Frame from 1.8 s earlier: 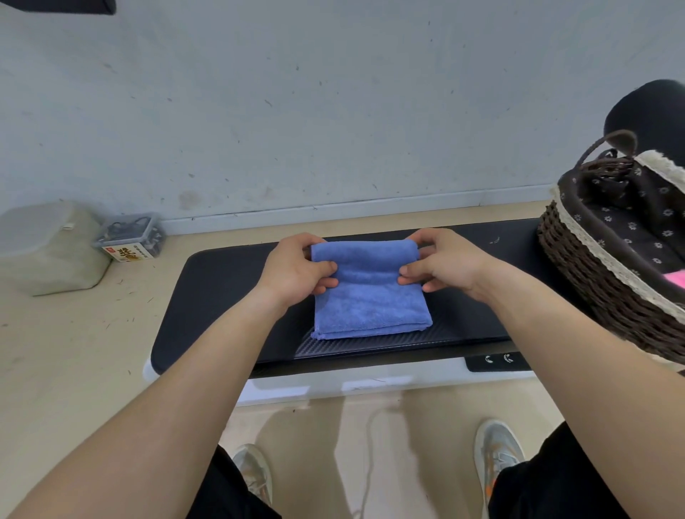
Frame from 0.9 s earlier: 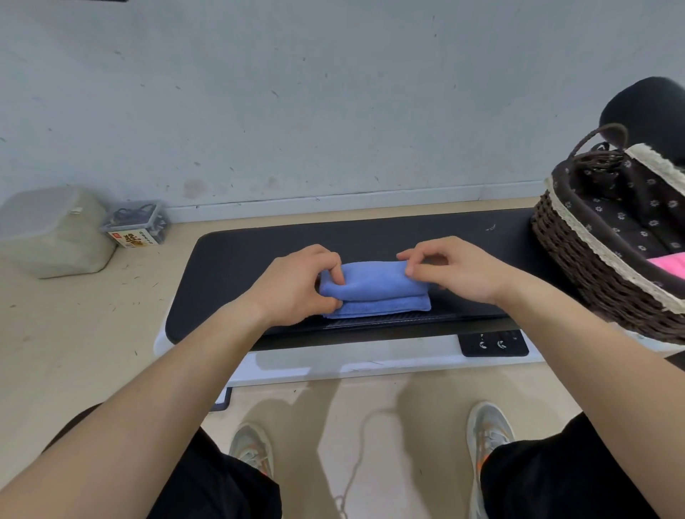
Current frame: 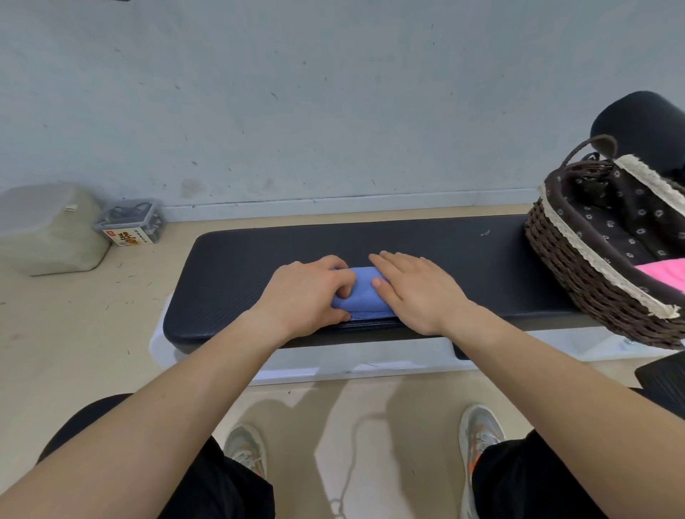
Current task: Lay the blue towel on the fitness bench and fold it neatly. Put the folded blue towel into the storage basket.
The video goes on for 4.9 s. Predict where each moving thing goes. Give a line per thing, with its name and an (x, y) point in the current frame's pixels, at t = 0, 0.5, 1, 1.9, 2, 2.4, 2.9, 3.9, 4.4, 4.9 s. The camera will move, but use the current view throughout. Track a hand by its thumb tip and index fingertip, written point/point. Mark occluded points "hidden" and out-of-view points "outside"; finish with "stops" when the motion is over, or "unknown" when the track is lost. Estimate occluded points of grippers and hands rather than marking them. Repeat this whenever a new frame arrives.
blue towel: (366, 294) (371, 300) (380, 299) (371, 310) (371, 311) (374, 302) (439, 293) (632, 233) (614, 248) (628, 245)
left hand: (350, 312)/(334, 296) (365, 250)/(356, 252) (362, 264)/(356, 260) (358, 253)/(344, 233) (358, 254)/(347, 234) (373, 269)/(363, 269) (447, 282)/(423, 271) (614, 218)/(623, 203) (605, 237)/(606, 223) (610, 217)/(624, 225)
right hand: (378, 279)/(375, 255) (380, 284)/(384, 255) (382, 235)/(385, 268) (379, 258)/(382, 238) (380, 259)/(383, 240) (379, 260)/(382, 263) (457, 278)/(469, 271) (665, 214)/outside (652, 222)/(648, 206) outside/(654, 218)

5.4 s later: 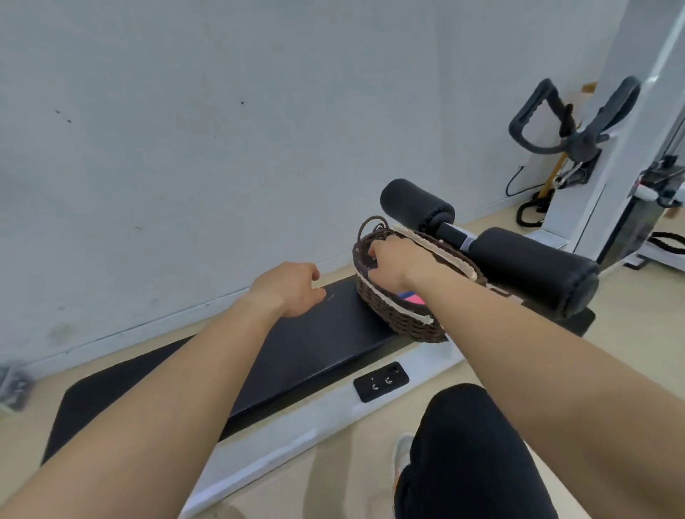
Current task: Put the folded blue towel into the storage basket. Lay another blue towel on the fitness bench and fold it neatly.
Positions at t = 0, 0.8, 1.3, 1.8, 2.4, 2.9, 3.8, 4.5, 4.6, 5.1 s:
left hand: (323, 288)/(315, 271) (193, 283)/(189, 273) outside unknown
right hand: (375, 268)/(375, 259) (253, 274)/(257, 258) outside unknown

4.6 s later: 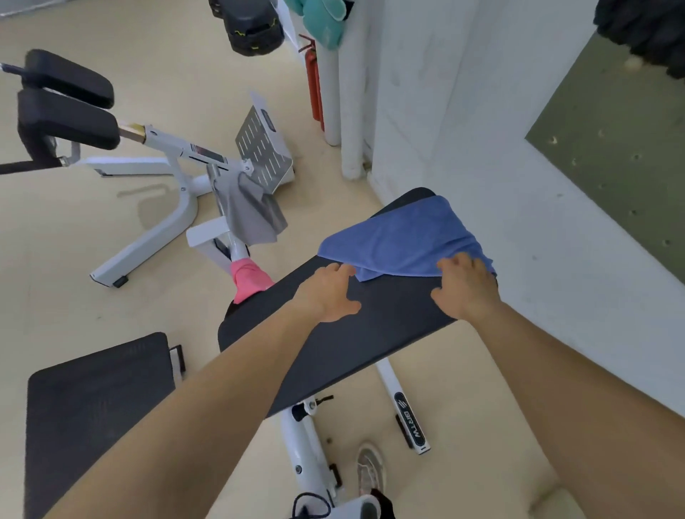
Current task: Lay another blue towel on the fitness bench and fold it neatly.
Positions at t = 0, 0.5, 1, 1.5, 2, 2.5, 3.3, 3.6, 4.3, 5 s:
blue towel: (407, 242) (414, 245) (423, 294) outside outside hidden hidden hidden hidden hidden
left hand: (357, 304)/(352, 271) (383, 283)/(382, 266) (374, 280)/(372, 286) (436, 427)/(415, 428) outside unknown
right hand: (439, 289)/(446, 278) (453, 295)/(448, 283) (449, 302)/(458, 305) outside unknown

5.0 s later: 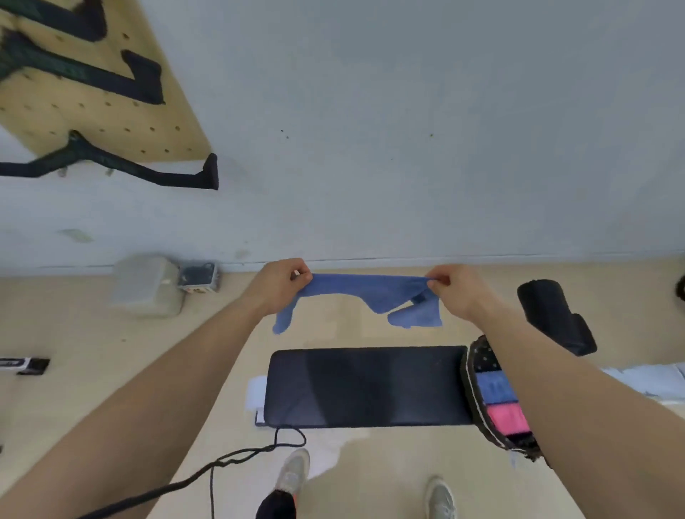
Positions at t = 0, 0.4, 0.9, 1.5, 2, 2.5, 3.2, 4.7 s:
blue towel: (364, 291) (364, 388) (357, 404) (357, 398) (352, 411) (363, 392) (365, 388) (353, 419)
left hand: (304, 273)/(306, 283) (301, 369)/(298, 379) (321, 350)/(313, 357) (314, 352)/(314, 344) (290, 401)/(290, 386) (303, 372)/(301, 369) (277, 351)/(278, 346) (388, 384)/(391, 376)
right hand: (436, 285)/(428, 291) (426, 358)/(422, 368) (393, 351)/(401, 357) (389, 346)/(394, 335) (346, 407)/(347, 391) (313, 399)/(310, 374) (313, 400)/(307, 377) (407, 393)/(410, 374)

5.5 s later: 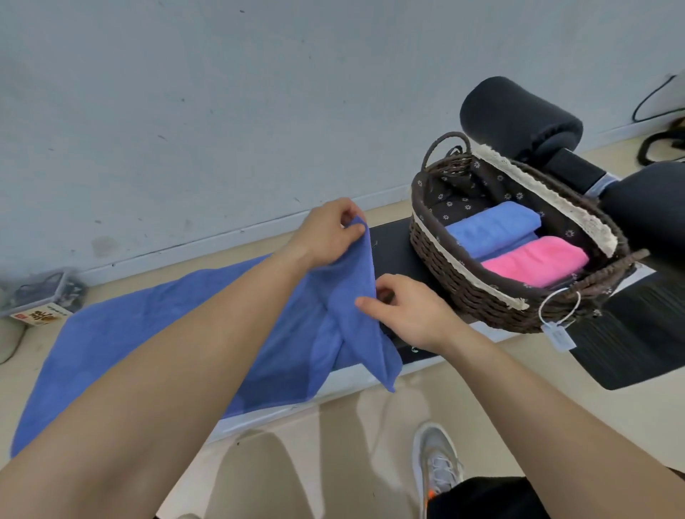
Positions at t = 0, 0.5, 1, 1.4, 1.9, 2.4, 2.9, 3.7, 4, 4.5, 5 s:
blue towel: (246, 337) (296, 328) (232, 330) (232, 330) (232, 330) (207, 348) (201, 349) (180, 361) (178, 359) (218, 345) (155, 360)
left hand: (357, 225)/(362, 225) (383, 199)/(382, 186) (388, 256)/(381, 229) (318, 270)/(310, 243) (54, 378)/(47, 360) (53, 392)/(41, 399) (38, 389)/(26, 389) (20, 432)/(10, 446) (10, 413)/(18, 427) (80, 311)/(76, 337) (22, 314)/(16, 324)
right hand: (357, 301)/(373, 308) (417, 297)/(428, 279) (373, 312)/(389, 275) (321, 310)/(338, 286) (124, 369)/(144, 336) (66, 419)/(72, 393) (66, 426)/(70, 396) outside/(28, 444) (0, 448)/(34, 442) (32, 409)/(56, 426) outside

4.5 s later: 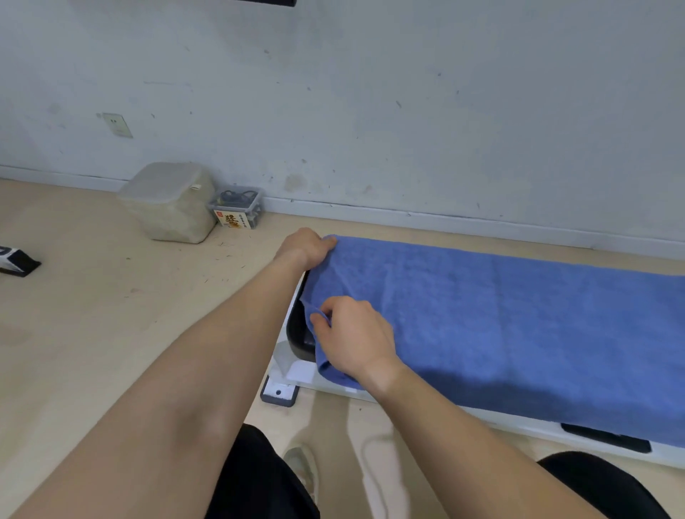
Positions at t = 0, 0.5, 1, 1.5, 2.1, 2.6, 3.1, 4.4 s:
blue towel: (500, 332) (450, 319) (519, 332) (535, 328) (542, 349) (526, 342) (558, 359) (545, 352)
left hand: (334, 237)/(321, 257) (293, 220)/(289, 226) (342, 191)/(335, 200) (574, 163)/(549, 183) (666, 237)/(649, 249) (624, 263)/(605, 268) (611, 296)/(618, 291) (658, 270)/(654, 265)
right hand: (318, 307)/(329, 331) (266, 307)/(281, 326) (371, 282)/(374, 302) (671, 335)/(683, 361) outside outside (658, 294)/(628, 271) (662, 273)/(664, 271)

